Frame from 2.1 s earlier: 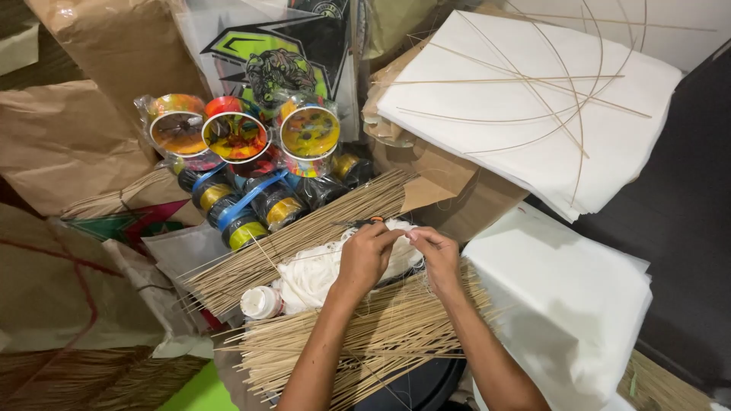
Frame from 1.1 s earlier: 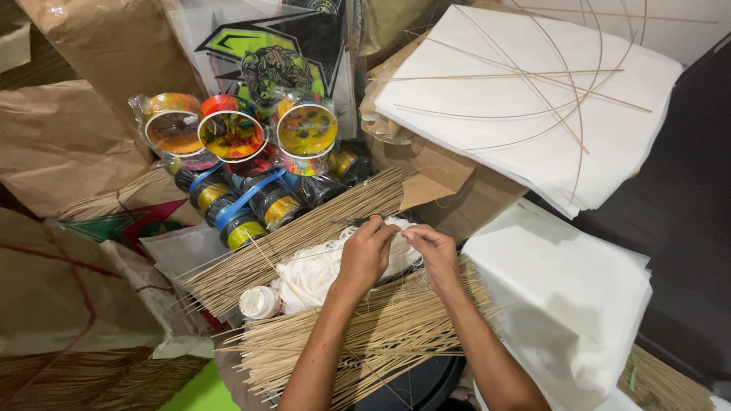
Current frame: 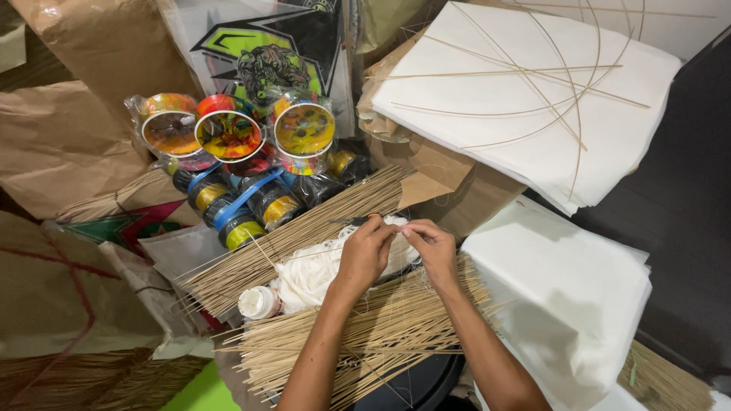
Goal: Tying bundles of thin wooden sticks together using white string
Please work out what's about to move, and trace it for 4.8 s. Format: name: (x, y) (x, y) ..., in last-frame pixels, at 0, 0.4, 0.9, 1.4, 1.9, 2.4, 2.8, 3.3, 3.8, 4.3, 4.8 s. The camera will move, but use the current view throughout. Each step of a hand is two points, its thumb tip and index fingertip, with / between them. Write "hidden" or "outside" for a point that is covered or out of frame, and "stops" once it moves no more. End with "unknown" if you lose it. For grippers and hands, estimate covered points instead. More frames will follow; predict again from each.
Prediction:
right hand: (401, 231)/(401, 226) (403, 231)/(402, 230) (407, 230)/(406, 230) (408, 237)/(407, 234) (405, 240)/(404, 237) (418, 224)/(417, 222) (413, 227)/(412, 223) (421, 215)/(418, 213) (411, 240)/(397, 230) (444, 245)/(440, 251) (425, 266)/(423, 264)

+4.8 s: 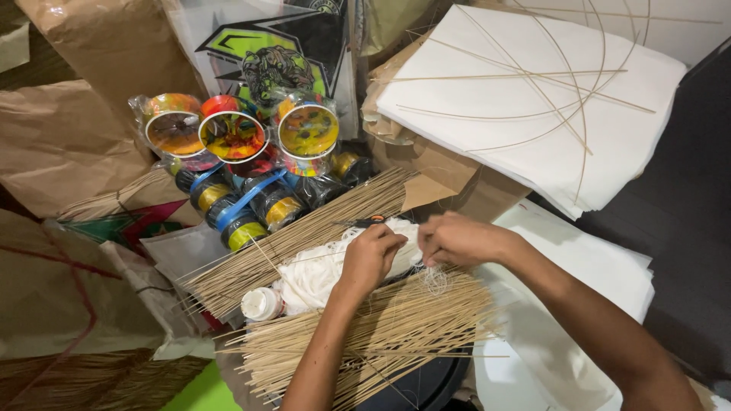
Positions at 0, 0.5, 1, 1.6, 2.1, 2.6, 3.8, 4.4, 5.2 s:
left hand: (399, 241)/(404, 242) (401, 243)/(406, 244) (400, 242)/(404, 241) (406, 237)/(409, 234) (409, 244)/(412, 242) (410, 246)/(412, 244) (412, 252)/(417, 250) stops
right hand: (428, 270)/(426, 267) (415, 260)/(417, 259) (413, 275)/(414, 276) (427, 278)/(423, 279) (427, 277)/(426, 278) (424, 271)/(425, 273) (423, 257)/(420, 260) (425, 248)/(420, 249) (424, 250)/(421, 249)

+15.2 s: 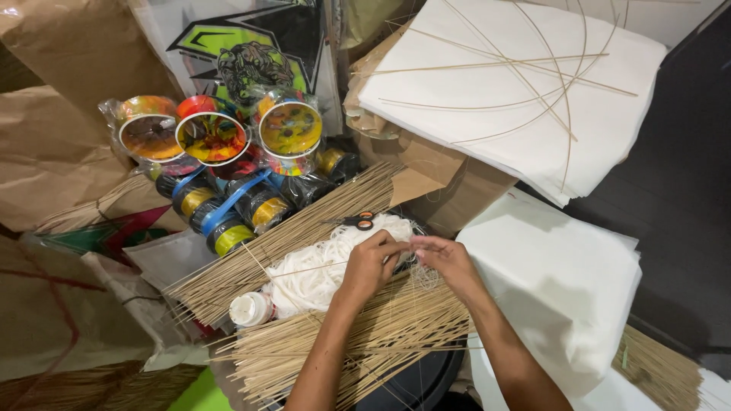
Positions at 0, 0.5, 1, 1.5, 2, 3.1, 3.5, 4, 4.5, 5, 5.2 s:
right hand: (415, 254)/(411, 238) (417, 256)/(417, 248) (419, 251)/(418, 245) (416, 248)/(415, 243) (412, 249)/(411, 243) (426, 254)/(424, 249) (422, 250)/(420, 245) (413, 251)/(411, 245) stops

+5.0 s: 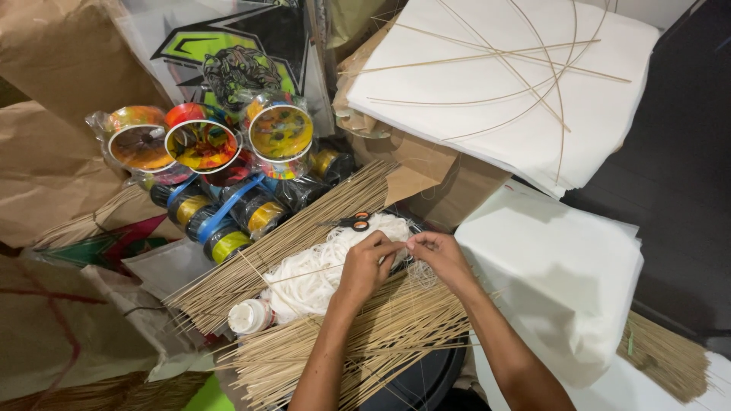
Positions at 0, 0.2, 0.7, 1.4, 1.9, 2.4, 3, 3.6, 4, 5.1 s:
crossed bamboo stick kite frame: (267, 283) (268, 283) (268, 283) (267, 285) (268, 285) (266, 289) (267, 290) (263, 292) (267, 289) (229, 212)
left hand: (395, 250)/(406, 249) (395, 251)/(406, 249) (399, 250)/(405, 253) (398, 250)/(405, 244) (398, 248)/(404, 248) (398, 248)/(405, 245) (398, 246)/(406, 247) (394, 250)/(402, 248) (399, 255)/(404, 245) (288, 270)/(295, 251)
right hand: (407, 246)/(403, 243) (407, 246)/(404, 241) (411, 245)/(406, 241) (411, 245)/(407, 242) (413, 246)/(407, 242) (412, 252)/(407, 248) (418, 259)/(412, 258) (425, 260)/(419, 251) (407, 255)/(401, 250) (414, 209)/(408, 207)

